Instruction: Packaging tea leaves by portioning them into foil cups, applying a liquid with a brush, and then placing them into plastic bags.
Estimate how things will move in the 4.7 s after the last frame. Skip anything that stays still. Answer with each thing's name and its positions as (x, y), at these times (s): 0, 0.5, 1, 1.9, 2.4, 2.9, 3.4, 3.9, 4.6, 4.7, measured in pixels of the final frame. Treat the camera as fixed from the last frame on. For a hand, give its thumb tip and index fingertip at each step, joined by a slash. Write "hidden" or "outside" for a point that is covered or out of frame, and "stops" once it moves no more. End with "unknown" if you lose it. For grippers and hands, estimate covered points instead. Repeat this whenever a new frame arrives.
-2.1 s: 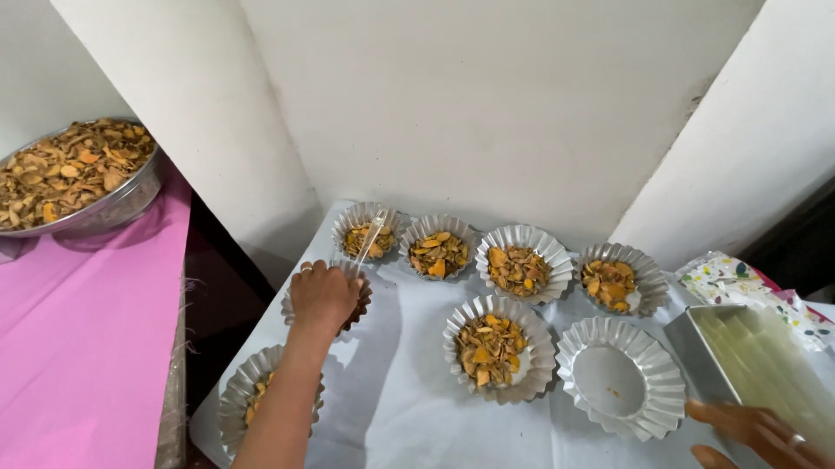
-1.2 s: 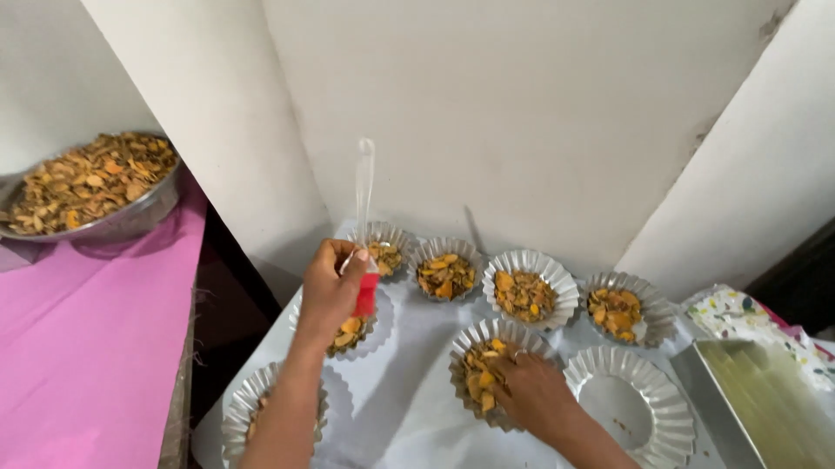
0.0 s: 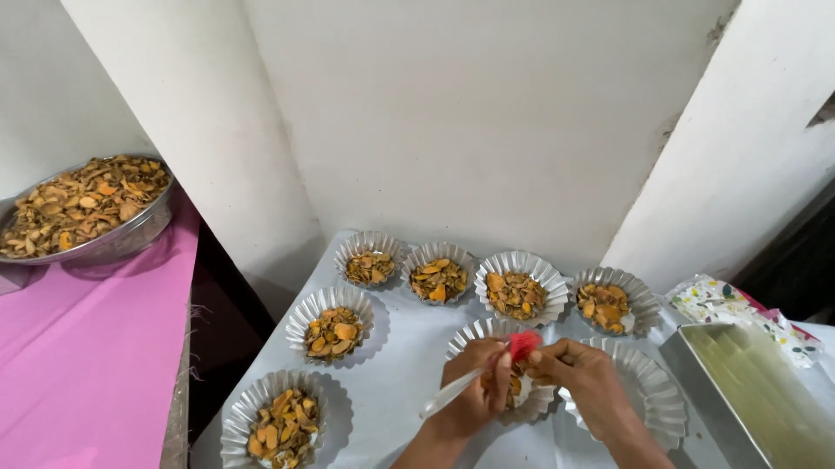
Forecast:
red silicone brush with clear handle: (480, 373) (441, 360) (424, 345) (452, 347) (430, 335) (422, 335) (421, 332) (434, 335) stops
orange dried slice: (530, 354) (580, 388) (632, 423) stops
thin dried slices: hidden hidden hidden (527, 356) (593, 379) (613, 414) (613, 414) hidden hidden hidden
oval brownish dried slice: hidden hidden hidden hidden hidden hidden hidden (519, 358) (600, 383) (613, 388)
left hand: (506, 360)/(507, 353) (477, 346)/(474, 335) (456, 328)/(451, 320) (479, 345)/(480, 341) (466, 334)/(464, 324) (457, 326)/(452, 317) (456, 323)/(452, 318) (479, 335)/(476, 330) (470, 333)/(465, 320) (469, 332)/(463, 319)
right hand: (535, 359)/(534, 366) (616, 391)/(625, 383) (499, 371)/(502, 360) (525, 349)/(521, 356) (596, 373)/(601, 375) (498, 378)/(490, 372) (487, 391)/(493, 382) (530, 356)/(528, 353) (575, 377)/(572, 365) (525, 386)/(519, 370)

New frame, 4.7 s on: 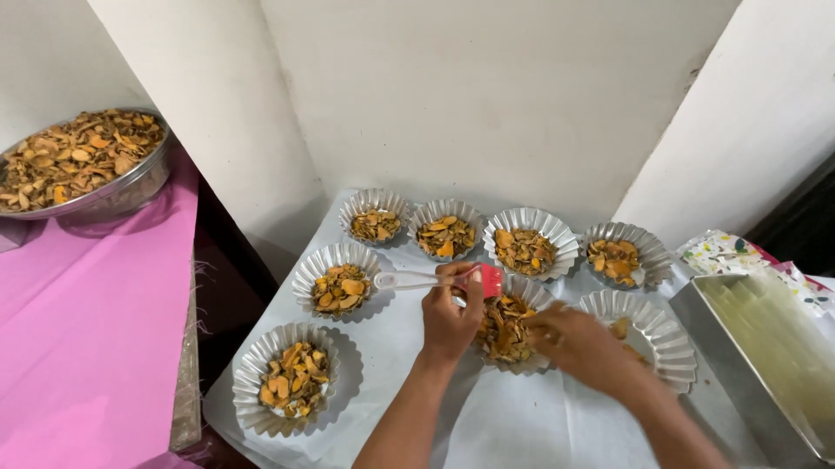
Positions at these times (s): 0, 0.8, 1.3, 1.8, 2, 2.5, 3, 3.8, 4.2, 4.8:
red silicone brush with clear handle: (440, 280) (472, 307) (455, 293) (449, 290) (448, 294) (449, 288) (442, 287) (449, 280) (443, 279) (484, 297)
orange dried slice: hidden (541, 310) (616, 345) (617, 355) (617, 355) (617, 355) (617, 355) (617, 355) (617, 355) hidden
small brown dried slice: hidden hidden hidden hidden (528, 317) (601, 339) (596, 352) (596, 352) (596, 352) hidden
left hand: (478, 281)/(471, 268) (515, 301)/(512, 296) (493, 289)/(489, 278) (487, 284)/(481, 274) (496, 290)/(493, 286) (487, 281)/(483, 275) (477, 272)/(474, 270) (484, 284)/(482, 279) (474, 274)/(471, 271) (507, 295)/(505, 290)
right hand: (532, 336)/(526, 322) (547, 312)/(545, 304) (611, 330)/(611, 320) (520, 342)/(522, 343) (525, 326)/(525, 319) (604, 329)/(607, 326) (497, 325)/(511, 321) (600, 323)/(606, 312) (495, 347)/(506, 348) (557, 313)/(558, 307)

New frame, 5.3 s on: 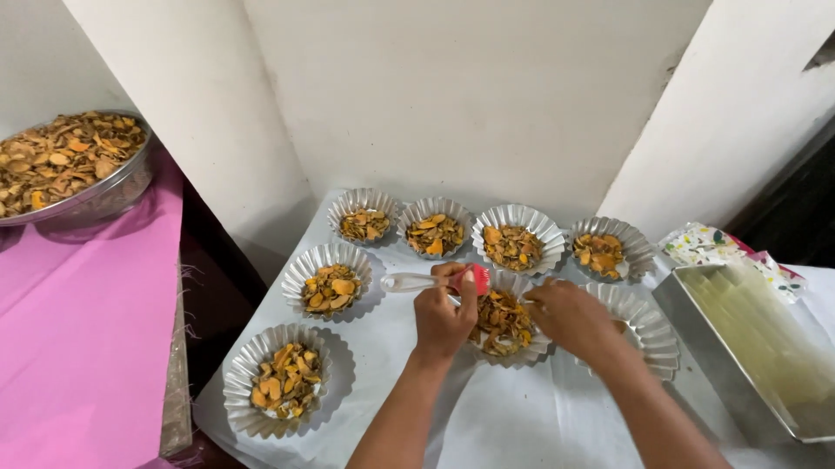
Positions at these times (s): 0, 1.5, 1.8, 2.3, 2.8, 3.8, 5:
red silicone brush with clear handle: (437, 281) (426, 271) (424, 273) (443, 272) (464, 286) (428, 275) (450, 281)
left hand: (469, 276)/(466, 272) (460, 275)/(457, 270) (459, 273)/(455, 267) (477, 277)/(475, 273) (487, 286)/(489, 282) (464, 271)/(461, 268) (482, 280)/(479, 275)
right hand: (530, 310)/(529, 305) (658, 269)/(664, 260) (531, 296)/(528, 284) (529, 309)/(525, 312) (540, 301)/(536, 305) (505, 312)/(509, 308) (508, 332)/(521, 331)

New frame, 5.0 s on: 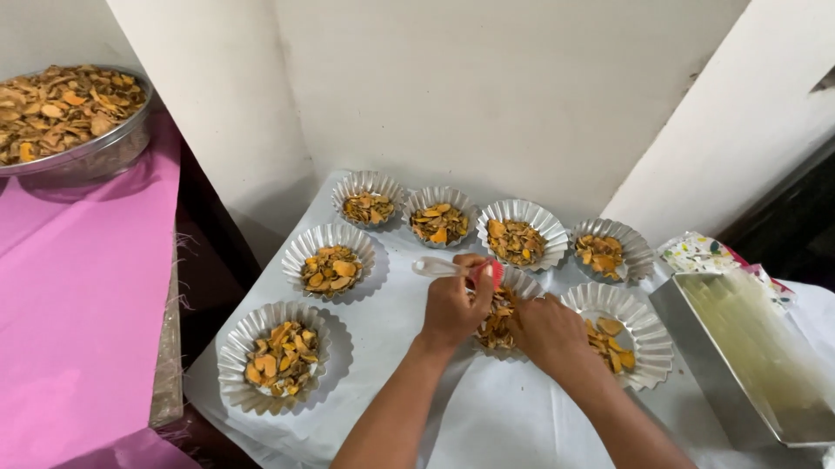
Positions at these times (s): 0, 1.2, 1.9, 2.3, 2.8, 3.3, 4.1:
red silicone brush with clear handle: (459, 270) (437, 257) (437, 259) (438, 260) (472, 277) (438, 261) (438, 263)
pinch of dried slices: hidden hidden hidden (514, 297) (539, 294) (597, 333) hidden
left hand: (492, 271)/(488, 265) (472, 260)/(470, 257) (474, 260)/(469, 254) (473, 261)/(471, 258) (505, 281)/(499, 276) (479, 266)/(472, 259) (476, 261)/(472, 259)
right hand: (509, 325)/(521, 325) (637, 315)/(637, 313) (527, 331)/(510, 310) (519, 309)/(514, 300) (539, 288)/(531, 282) (606, 324)/(603, 311) (514, 328)/(517, 325)

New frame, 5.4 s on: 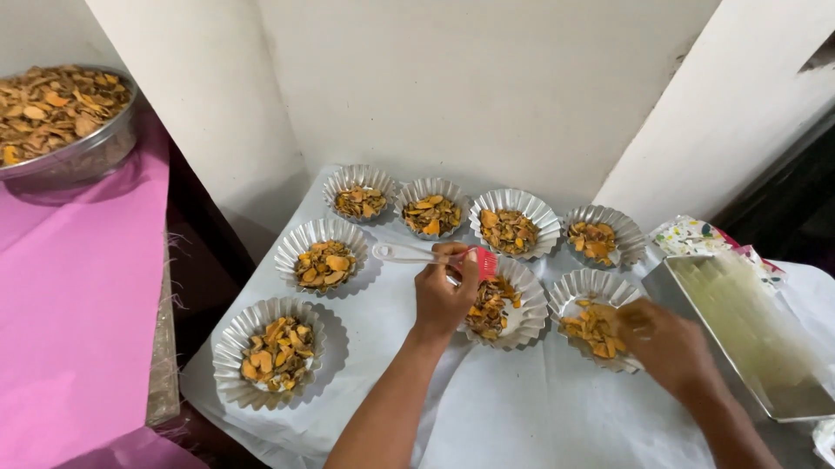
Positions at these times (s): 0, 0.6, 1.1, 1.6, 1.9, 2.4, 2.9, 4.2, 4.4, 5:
red silicone brush with clear handle: (436, 258) (427, 256) (440, 260) (438, 264) (427, 261) (409, 259) (420, 260) (440, 265) (436, 263) (427, 263)
bunch of dried slices: hidden hidden (525, 287) (525, 277) (627, 292) hidden hidden hidden hidden hidden
pinch of dried slices: hidden hidden hidden hidden hidden hidden (501, 305) (592, 321) hidden hidden
left hand: (471, 260)/(467, 254) (462, 250)/(459, 248) (479, 261)/(474, 258) (481, 262)/(474, 259) (467, 258)/(462, 251) (452, 249)/(444, 244) (461, 252)/(455, 247) (478, 266)/(473, 258) (477, 263)/(470, 256) (466, 256)/(459, 252)
right hand: (626, 317)/(625, 310) (496, 312)/(496, 303) (524, 284)/(519, 284) (537, 276)/(535, 276) (622, 302)/(626, 284) (503, 288)/(498, 275) (501, 316)/(499, 298) (599, 315)/(596, 300) (587, 297)/(588, 281) (496, 319)/(496, 305)

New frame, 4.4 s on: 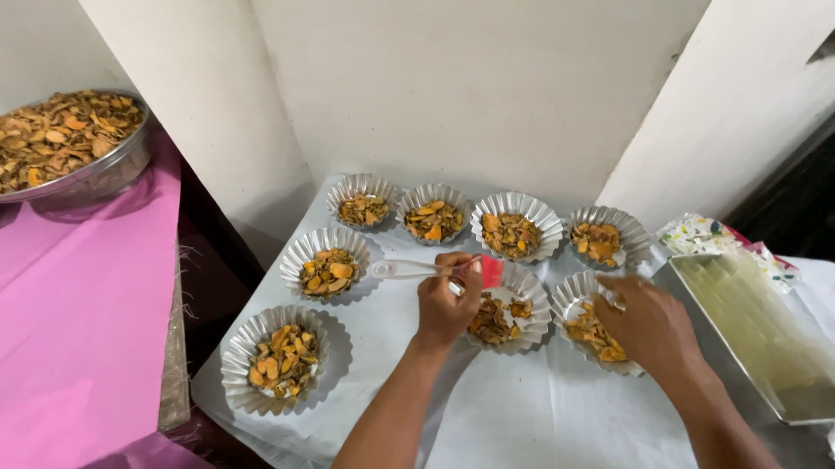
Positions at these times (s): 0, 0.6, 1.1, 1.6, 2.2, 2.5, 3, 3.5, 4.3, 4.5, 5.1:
red silicone brush with clear handle: (438, 270) (429, 270) (448, 271) (438, 277) (430, 270) (428, 271) (434, 266) (449, 266) (486, 279) (452, 259) (436, 256)
pinch of dried slices: hidden (500, 310) (527, 296) (523, 280) hidden hidden hidden hidden hidden hidden hidden
pinch of dried slices: hidden hidden hidden hidden hidden (497, 308) (522, 291) (549, 292) (576, 311) hidden hidden
left hand: (478, 268)/(471, 262) (467, 262)/(461, 258) (486, 269)/(480, 265) (484, 270)/(479, 267) (470, 263)/(464, 258) (467, 262)/(461, 258) (475, 266)/(470, 264) (487, 268)/(481, 264) (501, 299)/(488, 307) (488, 273)/(483, 270) (472, 260)/(469, 260)
right hand: (593, 301)/(594, 285) (502, 324)/(502, 310) (524, 296)/(519, 287) (528, 290)/(528, 279) (561, 309)/(565, 285) (505, 334)/(508, 321) (521, 291)/(516, 283) (555, 291)/(551, 280) (576, 312)/(567, 301) (532, 316)/(530, 297) (501, 314)/(506, 316)

